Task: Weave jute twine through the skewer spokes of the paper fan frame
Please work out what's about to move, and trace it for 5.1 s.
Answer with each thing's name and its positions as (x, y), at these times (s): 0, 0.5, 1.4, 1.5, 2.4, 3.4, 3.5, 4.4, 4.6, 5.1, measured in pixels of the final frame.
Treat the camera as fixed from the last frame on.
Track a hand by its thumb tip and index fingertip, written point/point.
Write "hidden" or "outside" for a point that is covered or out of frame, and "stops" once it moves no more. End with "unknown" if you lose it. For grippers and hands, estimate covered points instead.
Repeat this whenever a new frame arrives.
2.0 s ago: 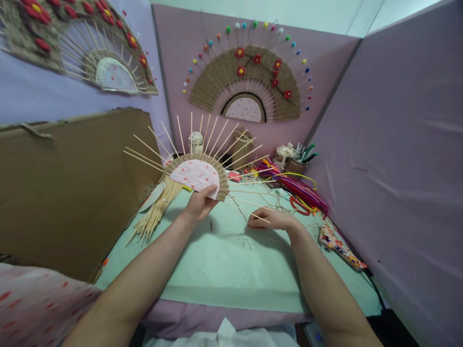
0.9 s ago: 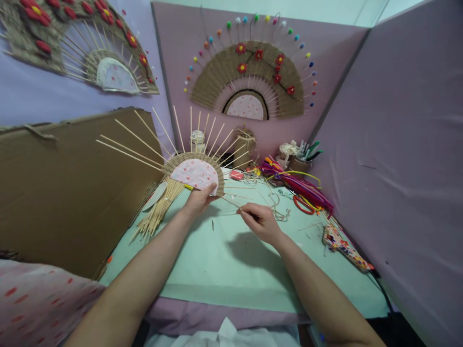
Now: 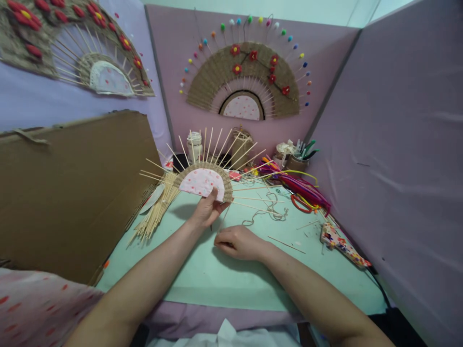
paper fan frame with skewer spokes: (203, 178) (206, 180) (198, 177) (199, 177) (201, 176) (224, 192) (223, 192) (207, 179) (203, 177) (203, 178)
strand of jute twine: (266, 208) (267, 209) (267, 209) (267, 209) (268, 210) (268, 207) (268, 207) (273, 209) (275, 210) (279, 211)
left hand: (218, 187)/(222, 186) (219, 187)/(228, 187) (214, 184)/(220, 184) (216, 186)/(221, 184) (218, 185)/(223, 184) (238, 206)/(244, 204) (238, 205)/(243, 204) (226, 193)/(230, 189) (222, 190)/(225, 186) (221, 189)/(224, 187)
right hand: (221, 245)/(217, 249) (221, 244)/(218, 248) (227, 242)/(224, 248) (229, 240)/(226, 246) (266, 199)/(267, 204) (267, 192)/(267, 196) (267, 192)/(267, 196) (268, 194)/(269, 196) (269, 196)/(271, 197) (276, 197)/(277, 198)

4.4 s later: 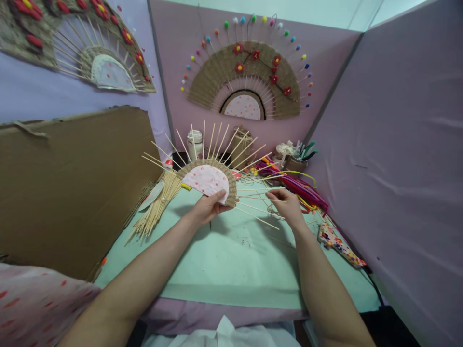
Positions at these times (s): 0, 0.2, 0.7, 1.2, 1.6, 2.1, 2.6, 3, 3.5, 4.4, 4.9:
paper fan frame with skewer spokes: (208, 177) (203, 175) (204, 176) (203, 176) (204, 177) (210, 180) (223, 190) (231, 197) (232, 197) (226, 193) (214, 183)
left hand: (226, 192)/(230, 188) (222, 188)/(225, 185) (221, 188)/(224, 186) (222, 188)/(225, 186) (222, 188)/(225, 186) (227, 193)/(230, 192) (235, 203)/(242, 202) (244, 215)/(252, 214) (244, 218)/(250, 215) (240, 212)/(246, 209) (230, 200)/(236, 197)
right hand: (267, 193)/(268, 195) (269, 195)/(270, 197) (276, 197)/(276, 197) (276, 198)/(279, 199) (275, 200)/(279, 204) (273, 195)/(277, 199) (267, 193)/(270, 199) (267, 191)/(270, 196) (267, 191)/(271, 197) (269, 192)/(273, 195) (283, 195)/(282, 191)

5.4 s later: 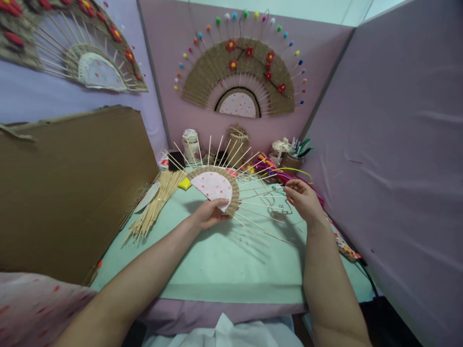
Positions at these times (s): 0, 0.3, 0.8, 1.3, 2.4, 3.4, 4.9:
paper fan frame with skewer spokes: (214, 185) (226, 193) (237, 203) (233, 199) (213, 185) (241, 206) (233, 200)
strand of jute twine: (275, 205) (271, 203) (266, 200) (268, 199) (273, 203) (267, 200) (266, 200)
left hand: (229, 202)/(235, 200) (236, 213)/(244, 210) (244, 227)/(256, 220) (240, 223)/(251, 215) (225, 203)/(234, 195) (241, 230)/(255, 220) (234, 227)/(251, 213)
right hand: (285, 188)/(288, 184) (275, 187)/(275, 187) (269, 187)/(270, 188) (275, 186)/(275, 186) (282, 185)/(284, 181) (268, 187)/(270, 188) (268, 187)/(271, 186)

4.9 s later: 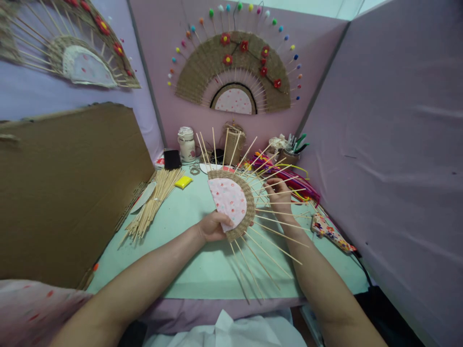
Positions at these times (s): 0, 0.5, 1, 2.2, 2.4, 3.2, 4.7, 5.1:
paper fan frame with skewer spokes: (231, 198) (220, 190) (218, 189) (241, 210) (237, 213) (232, 209) stops
strand of jute twine: (263, 197) (269, 200) (273, 199) (260, 189) (255, 190) (257, 195) (255, 191) (275, 208)
left hand: (232, 225)/(249, 210) (225, 212)/(240, 195) (224, 209)/(237, 193) (236, 220)/(253, 219) (234, 217)/(245, 212) (224, 215)/(241, 206) (224, 217)/(244, 207) (224, 210)/(240, 204)
right hand: (265, 184)/(268, 183) (277, 182)/(280, 178) (287, 181)/(291, 173) (259, 186)/(260, 187) (255, 188)/(255, 188) (262, 184)/(263, 185) (255, 187)/(255, 187) (248, 190)/(247, 190)

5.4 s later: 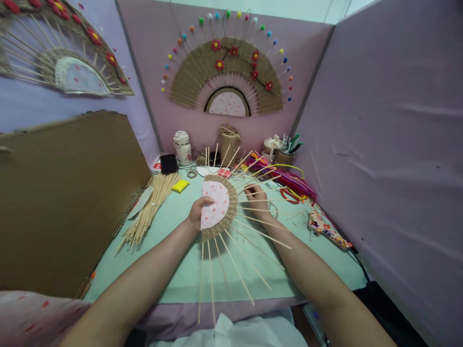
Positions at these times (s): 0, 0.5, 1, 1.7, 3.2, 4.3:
strand of jute twine: (272, 207) (272, 207) (250, 194) (269, 200) (248, 187) (248, 185)
left hand: (213, 203)/(227, 196) (214, 212)/(231, 203) (215, 213)/(231, 203) (211, 206)/(226, 196) (206, 199)/(223, 194) (202, 200)/(215, 194)
right hand: (246, 190)/(245, 189) (247, 188)/(247, 187) (253, 185)/(256, 182) (276, 180)/(281, 173) (218, 179)/(219, 177) (257, 167)/(256, 163)

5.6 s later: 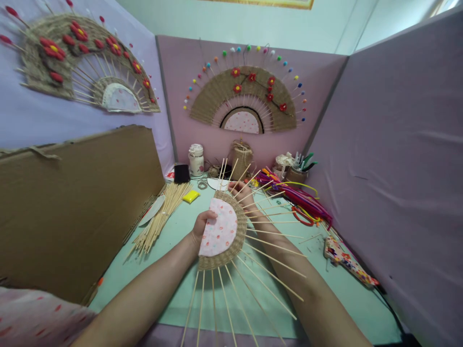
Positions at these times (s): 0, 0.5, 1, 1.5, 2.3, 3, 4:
strand of jute twine: (237, 189) (236, 194) (246, 196) (259, 198) (244, 197) (233, 191) (250, 193)
right hand: (228, 187)/(230, 187) (225, 190)/(227, 190) (242, 180)/(246, 177) (264, 174)/(267, 167) (239, 183)/(239, 185) (226, 191)/(229, 192) (251, 175)/(252, 172)

